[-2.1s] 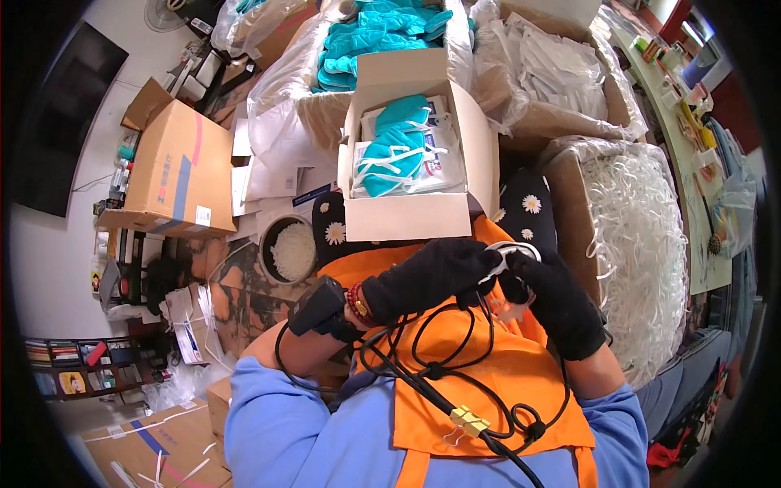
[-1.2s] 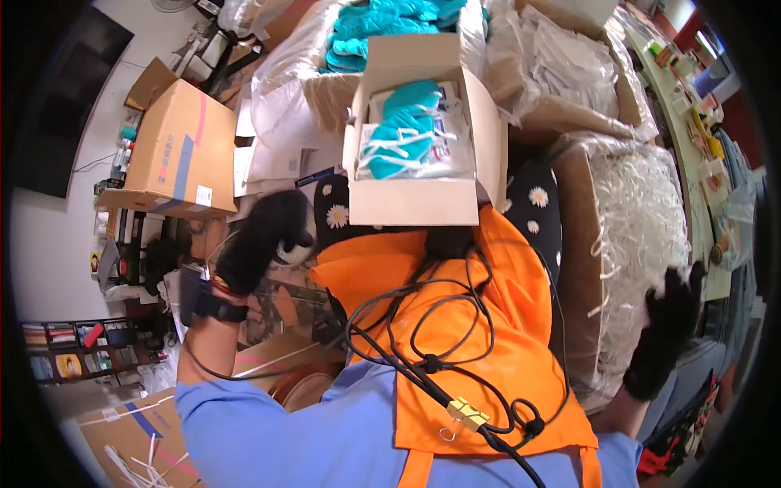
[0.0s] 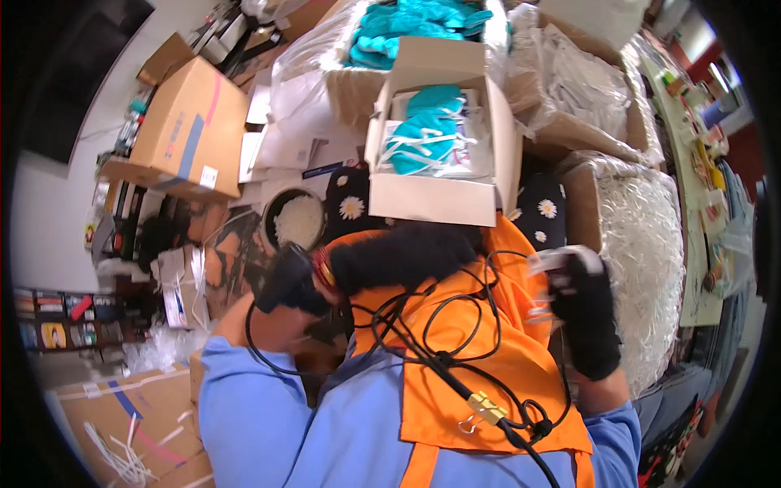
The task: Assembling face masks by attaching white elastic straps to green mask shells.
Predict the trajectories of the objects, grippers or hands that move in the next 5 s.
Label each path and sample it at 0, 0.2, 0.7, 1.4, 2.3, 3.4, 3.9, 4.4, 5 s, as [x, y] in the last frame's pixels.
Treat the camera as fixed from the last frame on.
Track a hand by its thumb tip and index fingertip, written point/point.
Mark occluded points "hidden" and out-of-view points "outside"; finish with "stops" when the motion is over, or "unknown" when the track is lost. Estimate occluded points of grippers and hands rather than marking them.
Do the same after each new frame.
stack of teal face masks: [425, 134] [425, 134] [425, 134] [425, 140] [430, 152] [460, 103] [457, 86] [448, 100] [449, 134]
left hand: [459, 268]/[460, 263] [287, 189]/[292, 186] [270, 213]/[275, 209] [440, 105]/[416, 87] [397, 141]/[405, 113] [435, 97]/[433, 81] [461, 128]/[457, 94] [461, 131]/[468, 136] [474, 160]/[474, 162]
right hand: [555, 288]/[554, 262] [673, 260]/[684, 239] [683, 252]/[694, 235] [574, 184]/[581, 171] [444, 95]/[456, 98] [511, 87]/[487, 70] [483, 105]/[473, 94] [465, 156]/[463, 155] [519, 131]/[500, 133]

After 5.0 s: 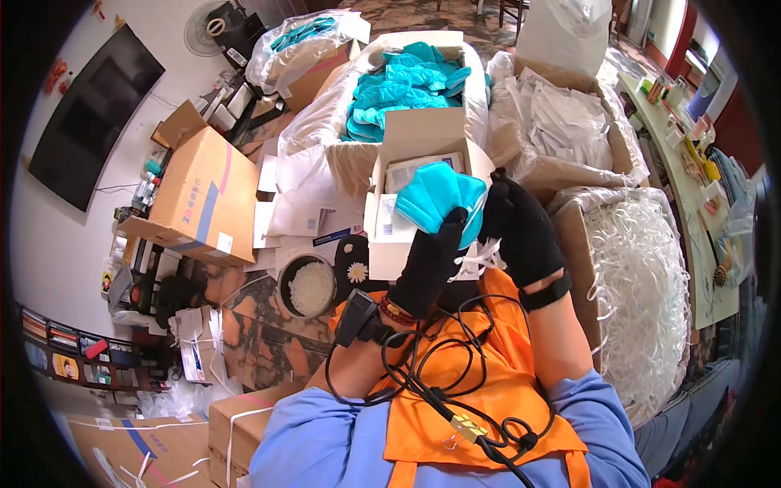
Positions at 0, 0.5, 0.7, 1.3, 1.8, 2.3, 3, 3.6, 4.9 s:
stack of teal face masks: [441, 200] [489, 188] [503, 193] [464, 163] [454, 184] [459, 212] [452, 194] [454, 213] [477, 227]
bunch of white elastic straps: [484, 255] [540, 239] [538, 251] [517, 216] [487, 277] [518, 247] [539, 234] [495, 277] [529, 275]
left hand: [462, 221]/[463, 222] [494, 206]/[493, 223] [494, 215]/[477, 198] [459, 172]/[461, 174] [464, 214]/[468, 206] [479, 257]/[485, 235] [460, 221]/[466, 230] [480, 237]/[478, 227] [487, 258]/[488, 253]
right hand: [500, 189]/[484, 194] [557, 219]/[538, 215] [539, 206]/[531, 202] [492, 212]/[491, 215] [483, 225]/[478, 254] [525, 210]/[518, 199] [524, 214]/[516, 208] [514, 240]/[507, 227] [543, 233]/[546, 202]

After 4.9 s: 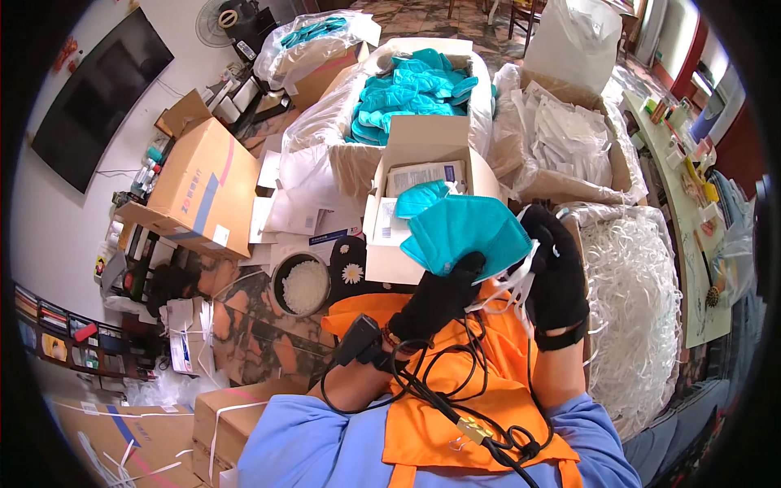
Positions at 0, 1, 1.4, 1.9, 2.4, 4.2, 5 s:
bunch of white elastic straps: [517, 284] [528, 240] [535, 258] [536, 248] [541, 243] [536, 257] [526, 249]
left hand: [476, 267]/[478, 261] [519, 220]/[537, 226] [514, 262]/[534, 249] [519, 246]/[529, 253] [507, 249]/[529, 260] [517, 274]/[526, 251] [505, 236]/[514, 244]
right hand: [533, 243]/[536, 212] [551, 208]/[535, 195] [561, 201]/[541, 191] [579, 189]/[552, 193] [577, 202]/[569, 179] [568, 199]/[547, 194] [554, 200]/[536, 201]

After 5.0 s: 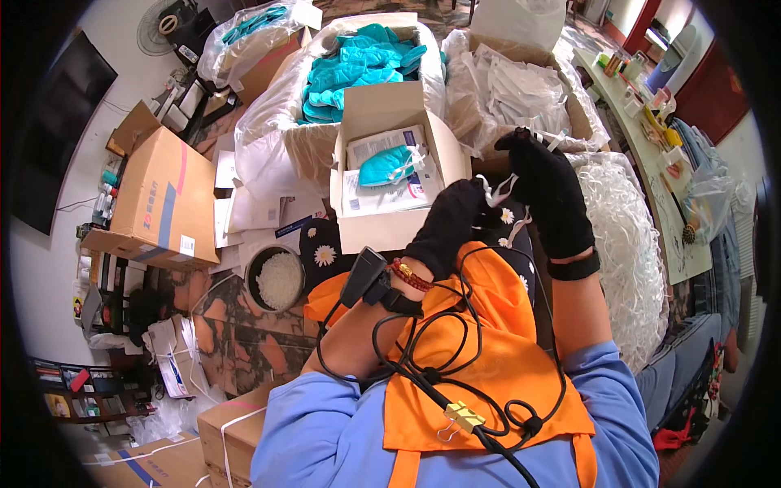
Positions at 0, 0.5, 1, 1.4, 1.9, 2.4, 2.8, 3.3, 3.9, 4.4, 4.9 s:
bunch of white elastic straps: [503, 198] [508, 206] [504, 204] [503, 198] [499, 253] [491, 251] [484, 291] [511, 346] [504, 370] hidden hidden
left hand: [479, 189]/[489, 196] [498, 204]/[502, 207] [489, 218]/[490, 199] [499, 233]/[498, 203] [510, 233]/[501, 229] [475, 256]/[481, 239] [457, 287]/[466, 272] [475, 329]/[482, 335] [495, 376]/[493, 374] [313, 273]/[310, 264] [263, 253]/[260, 254]
right hand: [525, 145]/[507, 148] [520, 145]/[501, 155] [537, 135]/[514, 137] [535, 134]/[509, 138] [546, 178]/[544, 134] [477, 264]/[467, 265] [489, 293]/[484, 309] [503, 372]/[486, 341] [557, 304]/[543, 280] [635, 216]/[633, 203] [640, 205]/[646, 190]

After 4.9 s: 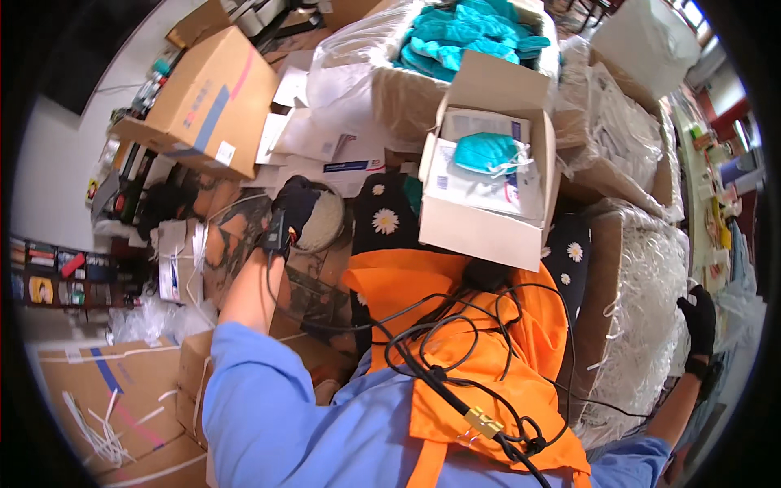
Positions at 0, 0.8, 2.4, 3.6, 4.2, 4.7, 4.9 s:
teal mask in plastic packaging: hidden [480, 198] [500, 227] [493, 256] [522, 297] [529, 256] [521, 245]
left hand: [312, 187]/[309, 187] [457, 207]/[486, 176] [487, 141]/[468, 140] [449, 212]/[466, 181] [482, 228]/[476, 220] [511, 183]/[508, 171] [520, 169]/[513, 165]
right hand: [684, 302]/[694, 291] [491, 217]/[495, 177] [471, 267]/[474, 259] [477, 227]/[488, 192] [516, 246]/[518, 240] [515, 198]/[521, 185] [513, 181]/[517, 180]

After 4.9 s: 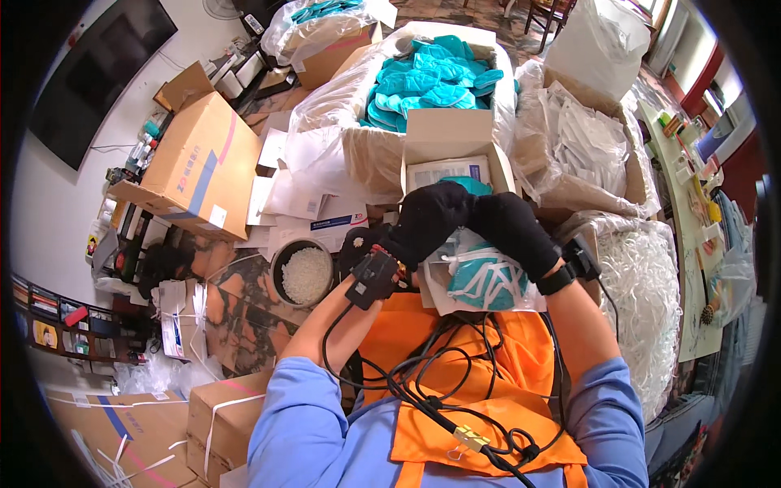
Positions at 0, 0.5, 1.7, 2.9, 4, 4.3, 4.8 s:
single teal mask with white straps: [469, 188] [475, 197] [447, 196] [442, 178] [444, 177] [440, 126] [448, 170]
teal mask in plastic packaging: [484, 274] [461, 276] [497, 280] [487, 289] [490, 242] [481, 179] [482, 210]
left hand: [471, 205]/[465, 203] [462, 185]/[455, 185] [432, 267]/[441, 233] [463, 196]/[460, 199] [499, 209]/[490, 192] [452, 181]/[453, 162] [456, 209]/[431, 144]
right hand: [467, 218]/[472, 215] [474, 256]/[475, 250] [506, 219]/[488, 218] [467, 227]/[472, 224] [465, 160]/[478, 143] [549, 170]/[532, 152] [497, 206]/[509, 159]

